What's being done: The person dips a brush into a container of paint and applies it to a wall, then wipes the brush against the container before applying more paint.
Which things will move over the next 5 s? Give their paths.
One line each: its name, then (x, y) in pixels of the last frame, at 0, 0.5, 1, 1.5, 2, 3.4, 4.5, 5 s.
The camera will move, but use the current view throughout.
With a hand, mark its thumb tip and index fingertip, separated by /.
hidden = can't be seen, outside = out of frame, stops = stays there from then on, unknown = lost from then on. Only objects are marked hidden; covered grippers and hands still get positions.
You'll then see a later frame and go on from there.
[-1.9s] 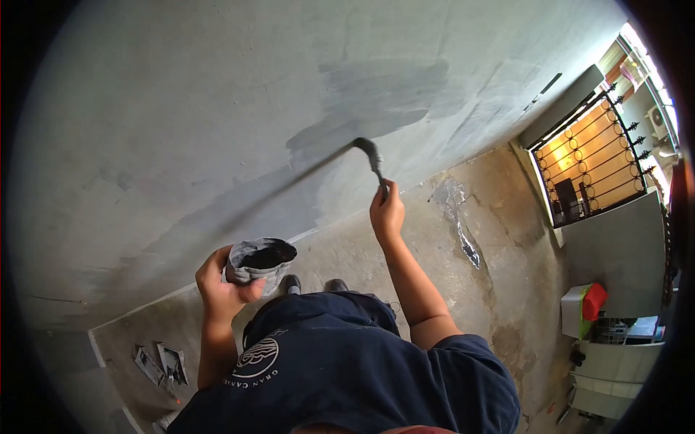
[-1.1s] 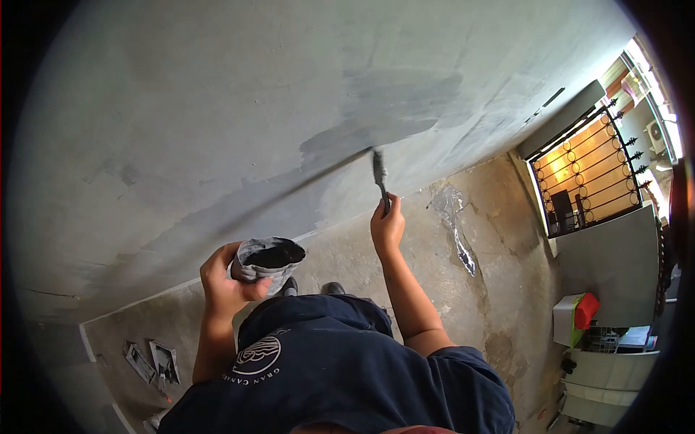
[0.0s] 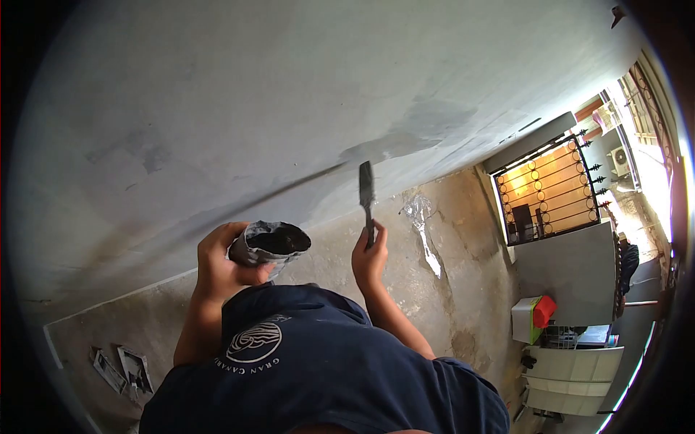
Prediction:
gray paintbrush: (367, 202) (353, 193) (330, 198) (368, 190) (402, 186) (395, 189) (324, 198) (348, 197)
small paint-covered container: (270, 245) (231, 237) (231, 237) (276, 239) (361, 237) (325, 239) (230, 255) (219, 257)
left hand: (269, 263)/(253, 232) (228, 254)/(216, 222) (228, 252)/(219, 219) (273, 255)/(259, 222) (370, 250)/(340, 221) (332, 252)/(305, 222) (228, 270)/(218, 235) (217, 270)/(210, 238)
right hand: (362, 230)/(370, 222) (350, 221)/(359, 213) (337, 230)/(345, 216) (367, 210)/(373, 203) (400, 206)/(404, 200) (388, 208)/(393, 204) (328, 221)/(336, 213) (337, 222)/(347, 217)

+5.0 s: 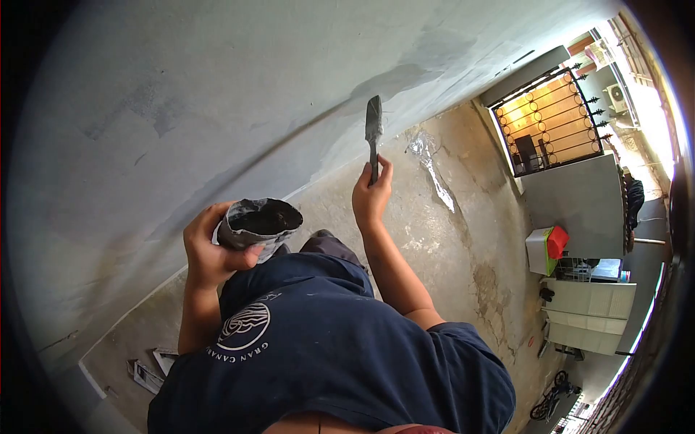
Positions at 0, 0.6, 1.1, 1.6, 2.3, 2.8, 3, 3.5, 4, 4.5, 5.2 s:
gray paintbrush: (372, 139) (382, 138) (374, 134) (381, 125) (377, 134) (396, 129) (388, 135) (364, 150) (318, 173) (314, 165) (316, 139)
small paint-covered container: (258, 227) (291, 219) (317, 212) (352, 207) (410, 192) (378, 194) (360, 200) (307, 205) (283, 220) (294, 222) (319, 209)
left hand: (260, 242)/(243, 209) (292, 231)/(268, 200) (321, 227)/(292, 200) (361, 222)/(324, 195) (431, 203)/(381, 175) (398, 206)/(348, 180) (376, 211)/(331, 185) (316, 220)/(282, 190) (291, 239)/(262, 204) (304, 239)/(269, 207) (335, 220)/(291, 198)
right hand: (366, 165)/(374, 159) (380, 169)/(387, 157) (380, 177)/(381, 159) (388, 167)/(389, 150) (379, 163)/(381, 150) (398, 150)/(399, 142) (386, 156)/(390, 148) (370, 177)/(371, 164) (338, 198)/(336, 185) (329, 191)/(328, 176) (326, 166)/(327, 152)

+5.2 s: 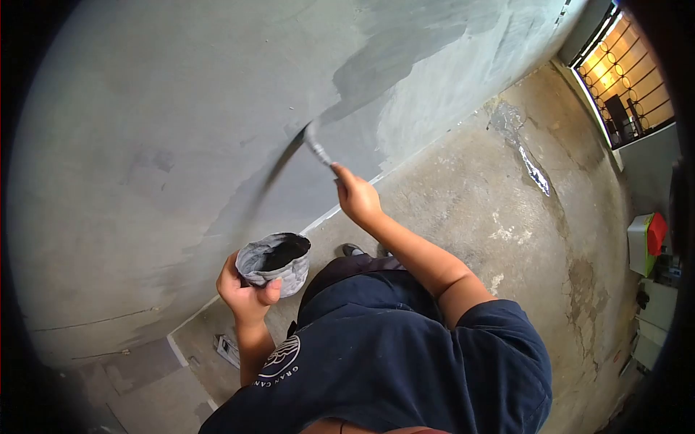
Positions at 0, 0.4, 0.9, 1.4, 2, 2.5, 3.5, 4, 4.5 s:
gray paintbrush: (321, 154) (366, 135) (347, 178) (330, 188) (321, 184) (319, 187) (356, 149) (344, 162) (317, 184)
small paint-covered container: (274, 263) (266, 268) (240, 281) (214, 280) (215, 284) (228, 286) (249, 276) (227, 290) (190, 295)
left hand: (279, 280)/(252, 250) (272, 282)/(248, 253) (239, 295)/(226, 267) (213, 295)/(206, 266) (214, 297)/(206, 270) (229, 302)/(215, 271) (250, 293)/(230, 264) (228, 307)/(212, 276) (189, 306)/(180, 283)
right hand: (340, 183)/(338, 166) (370, 163)/(374, 148) (352, 207)/(355, 194) (331, 215)/(336, 202) (338, 210)/(338, 198) (339, 208)/(340, 195) (356, 177)/(362, 165) (343, 194)/(349, 178) (320, 212)/(325, 199)

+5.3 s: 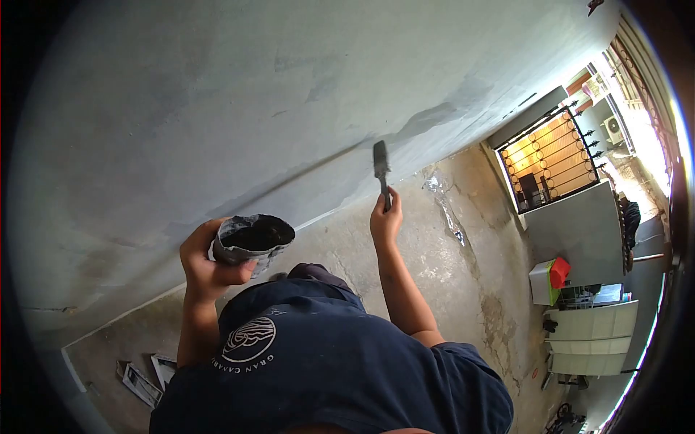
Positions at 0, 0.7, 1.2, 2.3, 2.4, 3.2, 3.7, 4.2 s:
gray paintbrush: (382, 175) (400, 167) (416, 157) (381, 159) (396, 157) (391, 170) (368, 171) (380, 175)
small paint-covered container: (253, 241) (303, 226) (337, 220) (364, 212) (365, 211) (320, 207) (311, 209) (327, 212)
left hand: (250, 260)/(236, 225) (301, 241)/(283, 209) (343, 234)/(313, 207) (374, 224)/(338, 203) (375, 222)/(341, 201) (319, 224)/(301, 193) (308, 225)/(297, 191) (326, 230)/(312, 198)
right hand: (381, 196)/(388, 189) (401, 183)/(405, 176) (414, 174)/(417, 167) (392, 182)/(393, 170) (398, 182)/(402, 169) (386, 197)/(394, 185) (377, 198)/(384, 185) (389, 198)/(392, 188)

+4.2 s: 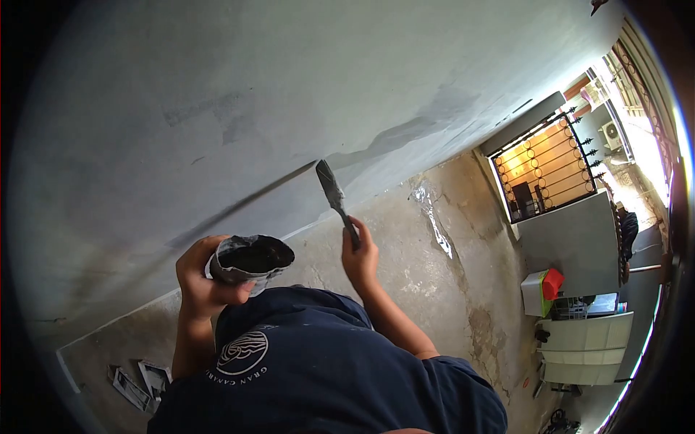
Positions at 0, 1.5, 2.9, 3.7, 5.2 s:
gray paintbrush: (337, 202) (361, 185) (343, 186) (373, 176) (345, 197)
small paint-covered container: (251, 261) (293, 262) (236, 272) (287, 288) (196, 416)
left hand: (250, 281)/(235, 246) (297, 282)/(269, 247) (234, 290)/(215, 255) (301, 307)/(258, 275) outside/(173, 408)
right hand: (346, 229)/(350, 216) (361, 212)/(366, 199) (353, 213)/(357, 200) (386, 196)/(386, 189) (348, 218)/(352, 213)

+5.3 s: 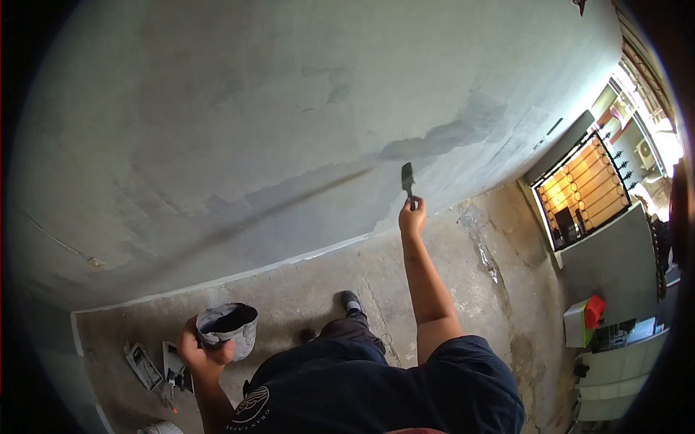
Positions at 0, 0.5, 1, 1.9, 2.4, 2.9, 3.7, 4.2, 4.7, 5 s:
gray paintbrush: (408, 184) (469, 301) (555, 271) (474, 304) (494, 351) (451, 408) outside outside outside outside
small paint-covered container: (227, 329) (225, 288) (331, 312) (420, 349) (414, 384) (399, 395) (256, 415) (287, 421) outside outside
left hand: (232, 344)/(207, 317) (228, 303)/(209, 277) (336, 326)/(311, 300) (429, 354)/(403, 351) (419, 386)/(404, 386) (405, 407)/(387, 402) (276, 432)/(235, 413) outside/(263, 414) outside outside
right hand: (409, 200)/(413, 198) (470, 310)/(466, 316) (544, 301)/(539, 302) (493, 323)/(491, 317) (524, 345)/(532, 333) (478, 400)/(477, 400) outside outside outside outside

